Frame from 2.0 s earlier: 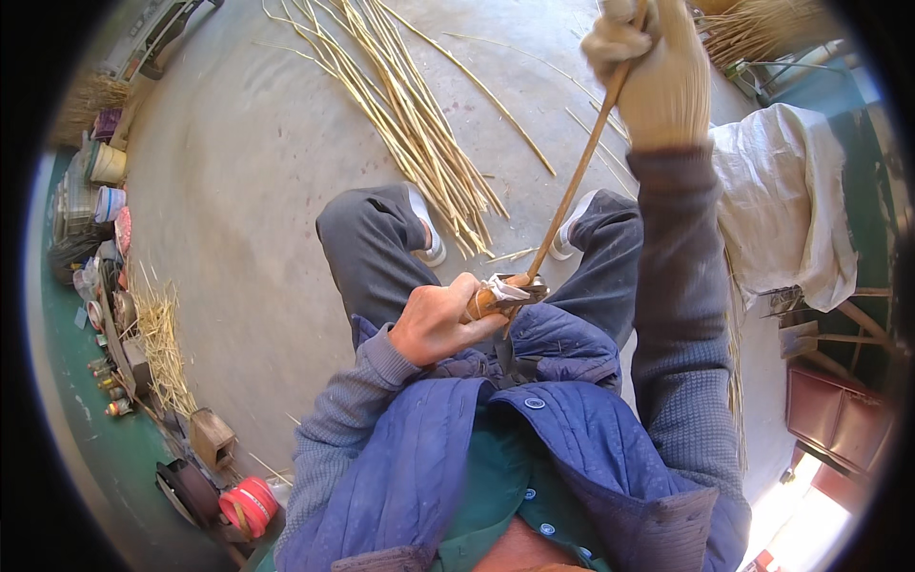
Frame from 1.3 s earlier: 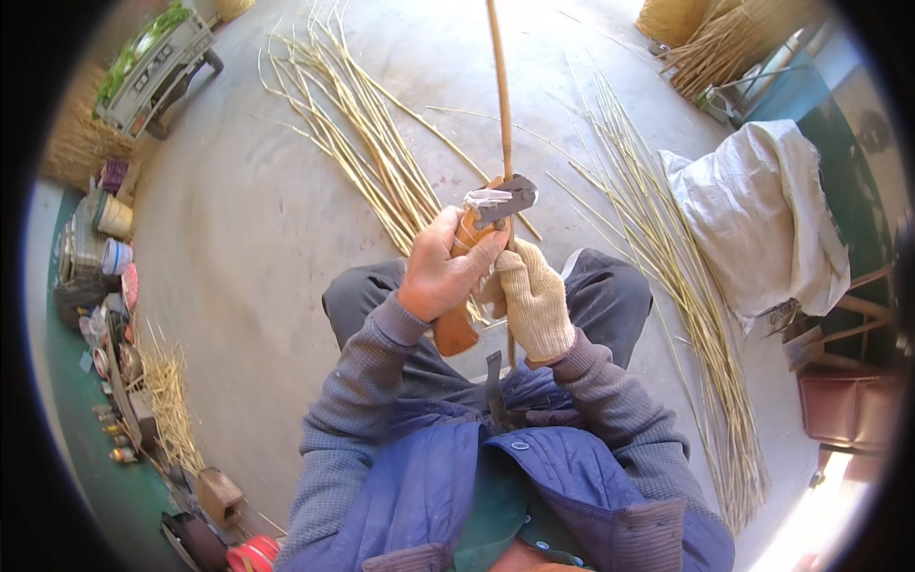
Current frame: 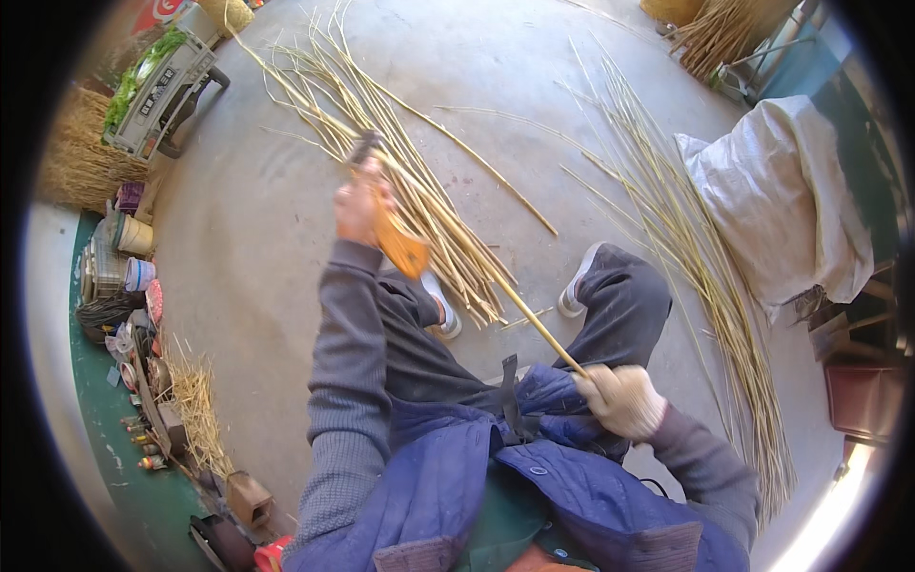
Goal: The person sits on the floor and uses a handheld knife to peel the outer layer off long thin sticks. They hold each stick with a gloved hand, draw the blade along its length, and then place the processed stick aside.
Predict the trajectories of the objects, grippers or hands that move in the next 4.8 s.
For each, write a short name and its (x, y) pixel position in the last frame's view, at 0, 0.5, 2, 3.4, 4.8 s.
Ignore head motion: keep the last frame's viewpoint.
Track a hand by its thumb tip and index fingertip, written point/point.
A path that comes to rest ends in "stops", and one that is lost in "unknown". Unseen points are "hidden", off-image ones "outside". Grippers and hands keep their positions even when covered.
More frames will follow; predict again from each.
wooden-handled peeling knife: (382, 207) (454, 249) (403, 218) (284, 198) (444, 237)
long thin stick: (450, 229) (486, 217) (492, 256) (661, 310) hidden
left hand: (377, 163)/(385, 174) (452, 194)/(458, 203) (404, 165)/(408, 178) (289, 157)/(287, 170) (459, 211)/(459, 219)
right hand: (586, 388)/(583, 382) (534, 275)/(528, 284) (620, 410)/(620, 400) (702, 377)/(700, 371) (613, 198)/(614, 200)

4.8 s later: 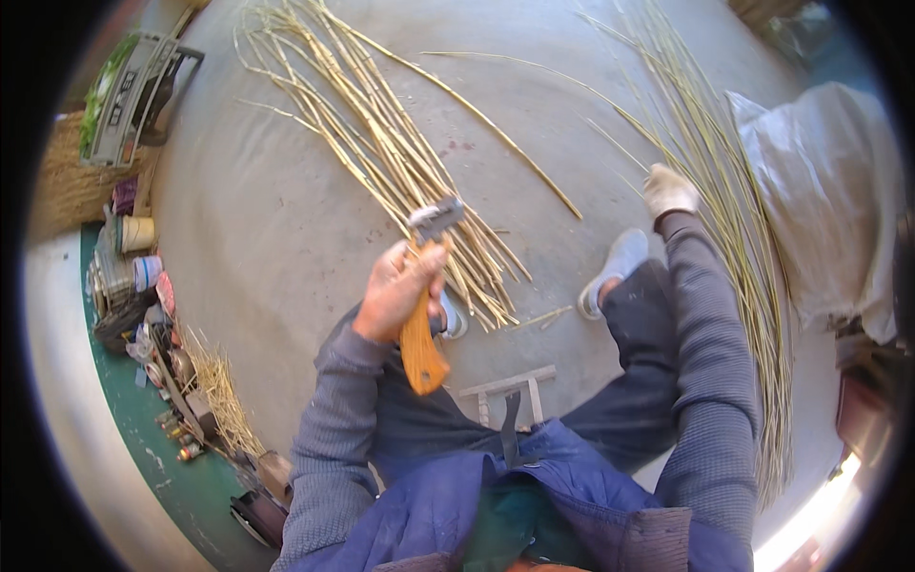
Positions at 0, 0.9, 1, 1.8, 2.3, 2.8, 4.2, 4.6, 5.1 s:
wooden-handled peeling knife: (422, 289) (398, 300) (393, 302) (421, 420) (436, 475) (433, 477) (434, 459) (358, 426) (317, 370)
long thin stick: (469, 107) (446, 96) (438, 88) (462, 55) (539, 18) (605, 37) (643, 157) (554, 105) (327, 28)
left hand: (440, 251)/(443, 253) (417, 280)/(424, 276) (412, 273)/(416, 273) (446, 431)/(453, 383) (464, 497)/(466, 458) (458, 501)/(455, 466) (450, 473)/(420, 456) (402, 460)/(363, 422) (294, 334)/(305, 306)
right hand: (658, 184)/(659, 184) (550, 197)/(555, 200) (541, 199)/(550, 201) (461, 329)/(458, 317) (405, 432)/(389, 382) (418, 476)/(390, 428) outside/(221, 463) unknown

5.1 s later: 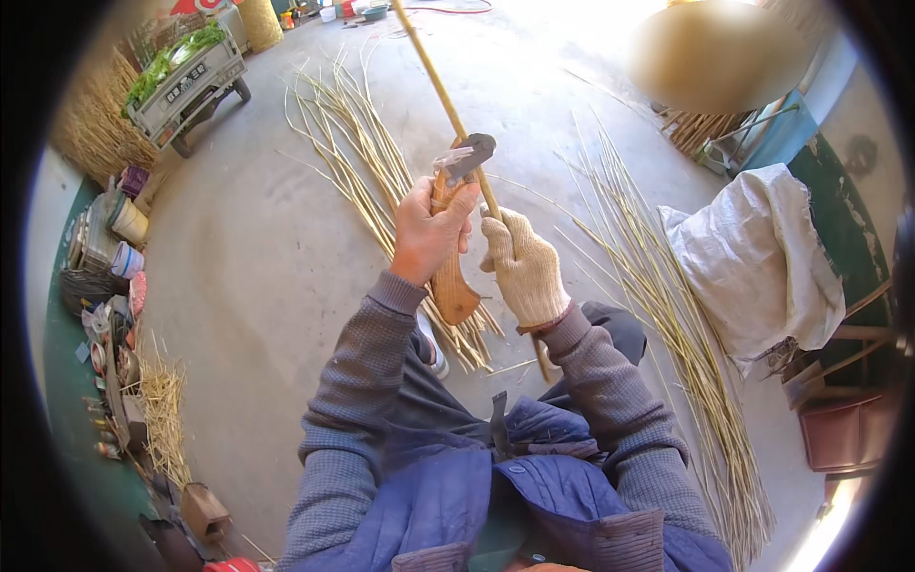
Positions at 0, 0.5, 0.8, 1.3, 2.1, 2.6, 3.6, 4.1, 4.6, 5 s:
wooden-handled peeling knife: (449, 229) (371, 217) (464, 267) (371, 235) (366, 246) (475, 299) (465, 288) (214, 205) (301, 251) (394, 261)
long thin stick: (450, 114) (435, 225) (478, 226) (438, 267) (446, 294) (500, 287) (486, 286) (469, 353) (627, 301) (621, 323)
left hand: (474, 186)/(462, 193) (371, 159)/(375, 171) (470, 211)/(470, 222) (378, 187)/(382, 200) (376, 202)/(378, 213) (482, 248)/(481, 258) (469, 232)/(466, 242) (211, 158)/(211, 173) (316, 204)/(309, 218) (417, 227)/(415, 235)
right hand: (492, 230)/(489, 224) (624, 406)/(623, 403) (560, 339)/(557, 340) (615, 440)/(615, 440) (607, 451)/(607, 446) (546, 342)/(549, 338) (525, 327)/(536, 326) (605, 442)/(607, 441) (663, 343)/(663, 340) (655, 308)/(656, 304)

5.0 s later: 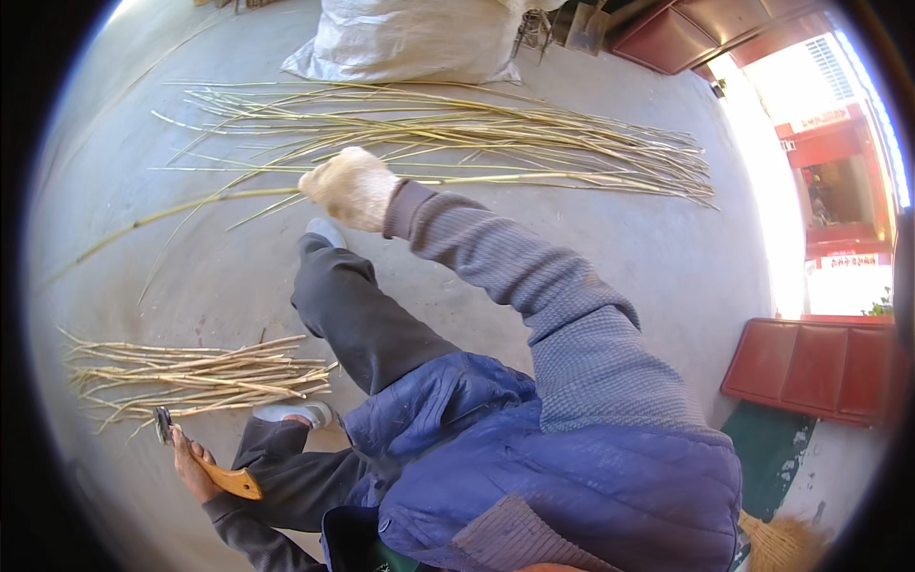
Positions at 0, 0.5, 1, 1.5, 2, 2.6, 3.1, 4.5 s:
wooden-handled peeling knife: (204, 463) (224, 437) (228, 427) (192, 471) (190, 466) (198, 465) (230, 485) (295, 521)
long thin stick: (357, 184) (325, 141) (348, 163) stops
long thin stick: hidden hidden hidden hidden (205, 356) (130, 399) (133, 456) (128, 484)
left hand: (174, 432)/(181, 431) (198, 399)/(205, 402) (227, 404)/(230, 405) (180, 451)/(184, 448) (187, 453)/(184, 448) (171, 444)/(179, 445) (207, 464)/(209, 461) (307, 514)/(283, 508)
right hand: (325, 195)/(321, 190) (307, 115)/(317, 104) (202, 387)/(209, 380) (255, 329)/(264, 324) (260, 357)/(264, 348) (188, 383)/(208, 384) (207, 446)/(234, 447) (181, 511)/(187, 504)

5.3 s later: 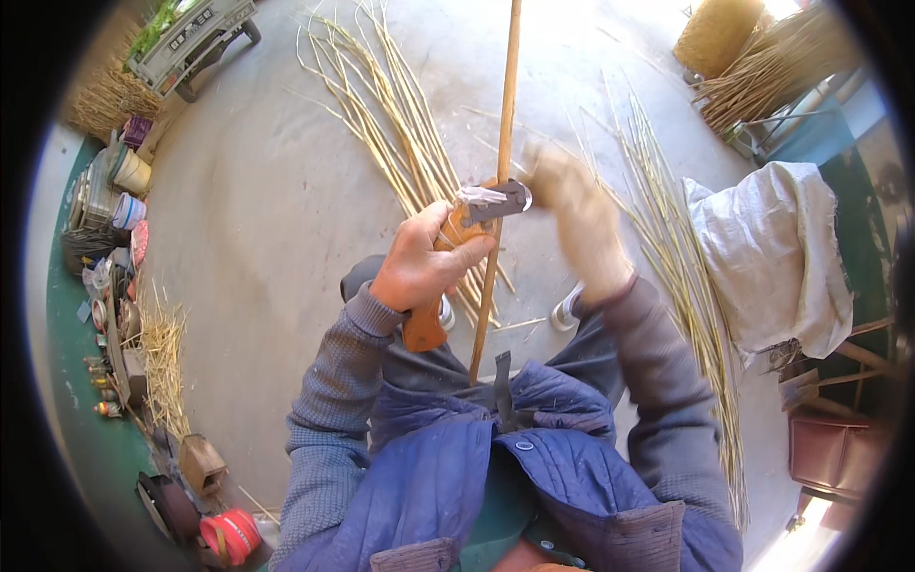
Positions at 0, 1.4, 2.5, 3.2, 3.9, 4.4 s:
wooden-handled peeling knife: (452, 243) (475, 232) (404, 198) (501, 249) (541, 289) (355, 167)
long thin stick: (509, 100) (506, 199) (491, 234) (545, 244) (553, 200) (505, 268)
left hand: (492, 244)/(481, 225) (482, 172)/(478, 183) (417, 142)/(417, 153) (516, 198)/(510, 211) (563, 242)/(555, 249) (360, 115)/(358, 131)
right hand: (533, 180)/(520, 160) (540, 288)/(542, 281) (618, 421)/(618, 419) (584, 355)/(589, 355) (583, 292)/(577, 298) (619, 428)/(619, 427)

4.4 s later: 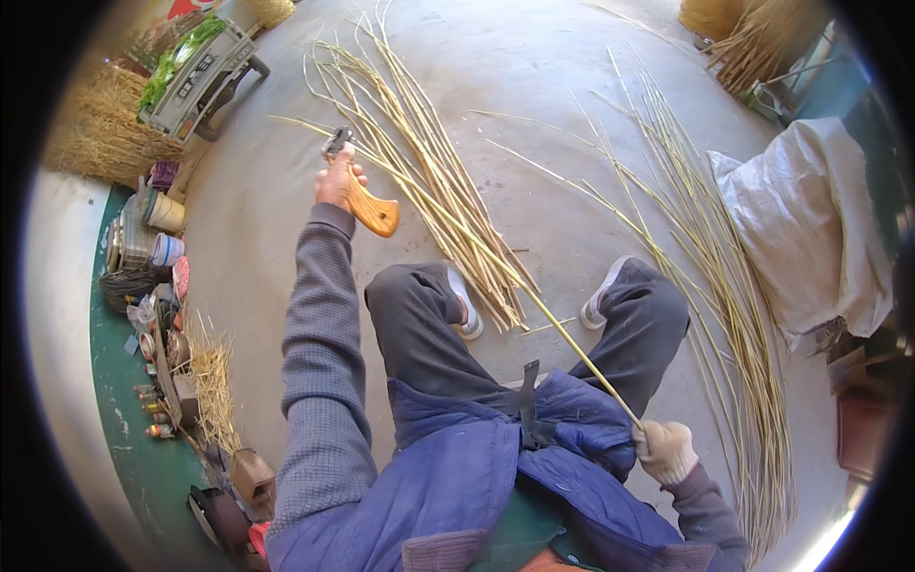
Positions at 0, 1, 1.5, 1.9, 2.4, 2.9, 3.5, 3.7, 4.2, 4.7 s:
wooden-handled peeling knife: (355, 193) (331, 215) (400, 209) (418, 228) (420, 236) (420, 223) (423, 236) (422, 235) (413, 247) (414, 371)
long thin stick: (515, 275) (738, 331) (720, 320) (738, 285) hidden hidden hidden hidden hidden hidden
long thin stick: hidden hidden hidden hidden hidden (474, 184) (455, 159) (446, 137) (437, 159) (420, 192)
left hand: (350, 143)/(352, 158) (338, 174)/(334, 186) (416, 173)/(415, 180) (434, 187)/(438, 192) (427, 199)/(427, 207) (432, 209)/(427, 221) (436, 215)/(433, 217) (435, 206)/(431, 213) (418, 209)/(416, 217) (439, 363)/(438, 337)
right hand: (640, 434)/(640, 433) (749, 373)/(749, 366) (713, 312)/(714, 309) (753, 286)/(752, 285) (591, 223)/(596, 226) (499, 252)/(505, 254) (486, 229)/(493, 238) (474, 206)/(485, 217) (481, 240)/(484, 253) (436, 241)/(429, 251)

